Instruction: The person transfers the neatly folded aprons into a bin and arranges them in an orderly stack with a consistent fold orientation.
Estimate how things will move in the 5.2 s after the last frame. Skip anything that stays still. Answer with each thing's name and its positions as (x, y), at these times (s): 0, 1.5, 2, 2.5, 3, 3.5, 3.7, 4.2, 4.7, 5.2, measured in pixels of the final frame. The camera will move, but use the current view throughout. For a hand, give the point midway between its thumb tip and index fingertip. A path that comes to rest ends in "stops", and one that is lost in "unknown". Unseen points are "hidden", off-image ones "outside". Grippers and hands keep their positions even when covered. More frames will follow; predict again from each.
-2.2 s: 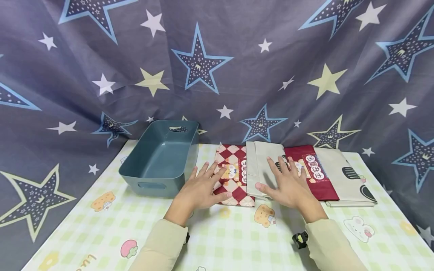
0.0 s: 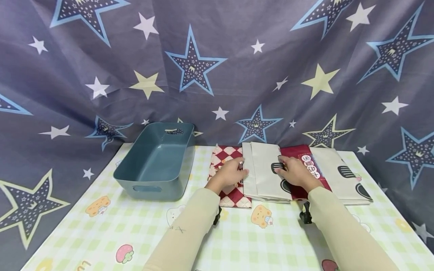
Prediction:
cream apron with black utensil print: (264, 171) (266, 171) (264, 164) (256, 155) (241, 146) (220, 140) (212, 139) (194, 139) (175, 140) (160, 140)
left hand: (241, 163) (243, 164) (240, 158) (232, 149) (216, 139) (195, 133) (188, 131) (171, 131) (153, 130) (139, 130)
right hand: (271, 163) (274, 160) (272, 154) (266, 145) (252, 135) (234, 129) (227, 128) (211, 130) (195, 132) (181, 125)

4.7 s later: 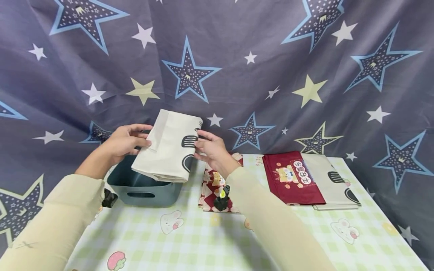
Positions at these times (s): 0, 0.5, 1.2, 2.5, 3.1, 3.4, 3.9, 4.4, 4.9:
cream apron with black utensil print: (171, 145) (156, 144) (153, 149) (160, 167) stops
left hand: (149, 135) (135, 135) (127, 138) (148, 141) (176, 144) (193, 147) (208, 158) (210, 167) (203, 170)
right hand: (190, 137) (177, 131) (173, 134) (206, 141) (219, 146) (227, 150) (239, 153) (240, 157) (240, 164)

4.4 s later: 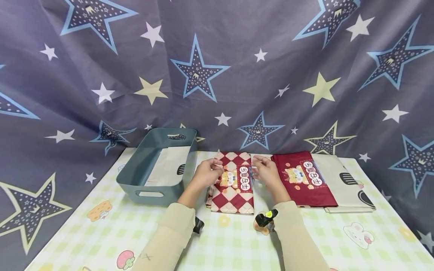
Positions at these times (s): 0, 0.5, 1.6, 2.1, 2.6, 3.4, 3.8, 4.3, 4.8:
red and cream diamond-pattern apron: (232, 181) (232, 180) (232, 180) (236, 180) (238, 180) (243, 179) (243, 178) (240, 173) (237, 163)
left hand: (217, 166) (211, 170) (210, 172) (215, 170) (218, 169) (222, 169) (221, 169) (219, 164) (215, 153)
right hand: (249, 157) (248, 164) (246, 173) (246, 171) (247, 172) (250, 167) (248, 166) (246, 160) (245, 148)

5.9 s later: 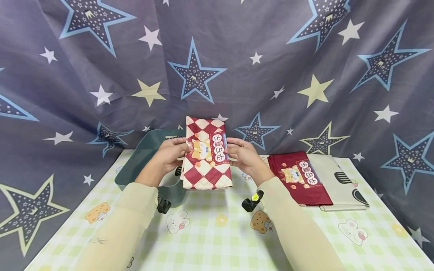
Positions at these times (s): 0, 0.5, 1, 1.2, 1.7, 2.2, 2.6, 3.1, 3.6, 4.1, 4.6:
red and cream diamond-pattern apron: (206, 152) (193, 151) (180, 150) (177, 149) (169, 150) (163, 153) (164, 155) (165, 161) (166, 169) stops
left hand: (185, 144) (173, 143) (160, 142) (158, 141) (150, 141) (146, 144) (147, 146) (145, 147) (146, 147) (153, 146) (164, 143)
right hand: (220, 144) (207, 145) (196, 143) (193, 143) (185, 144) (180, 148) (180, 148) (183, 147) (186, 147) (191, 149) (214, 153)

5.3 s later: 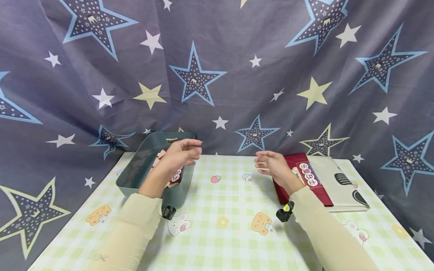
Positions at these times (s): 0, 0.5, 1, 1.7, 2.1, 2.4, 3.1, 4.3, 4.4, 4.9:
dark red apron with cartoon dog: (302, 178) (302, 178) (302, 178) (302, 178) (302, 178) (302, 178) (295, 179) (293, 174) (292, 173) (288, 166)
left hand: (196, 147) (221, 155) (238, 164) (248, 172) (258, 177) (263, 180) (266, 180) (268, 183) (268, 183) (269, 177)
right hand: (251, 155) (274, 158) (297, 158) (310, 166) (313, 171) (311, 173) (306, 175) (299, 168) (298, 166) (295, 158)

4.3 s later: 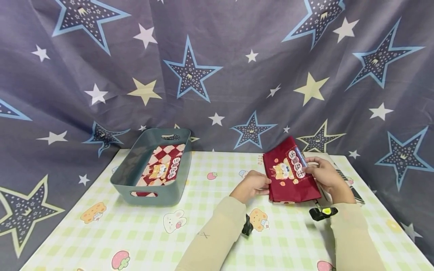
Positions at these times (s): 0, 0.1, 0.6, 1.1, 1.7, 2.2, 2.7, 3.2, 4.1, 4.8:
dark red apron with cartoon dog: (290, 171) (289, 170) (285, 163) (286, 161) (274, 160) (260, 160) (252, 158) (240, 154) (213, 149) (190, 147)
left hand: (265, 180) (265, 180) (265, 174) (263, 171) (249, 165) (237, 161) (229, 157) (218, 151) (189, 146) (166, 145)
right hand: (295, 165) (294, 163) (291, 155) (294, 153) (285, 155) (273, 158) (265, 157) (255, 153) (229, 149) (207, 146)

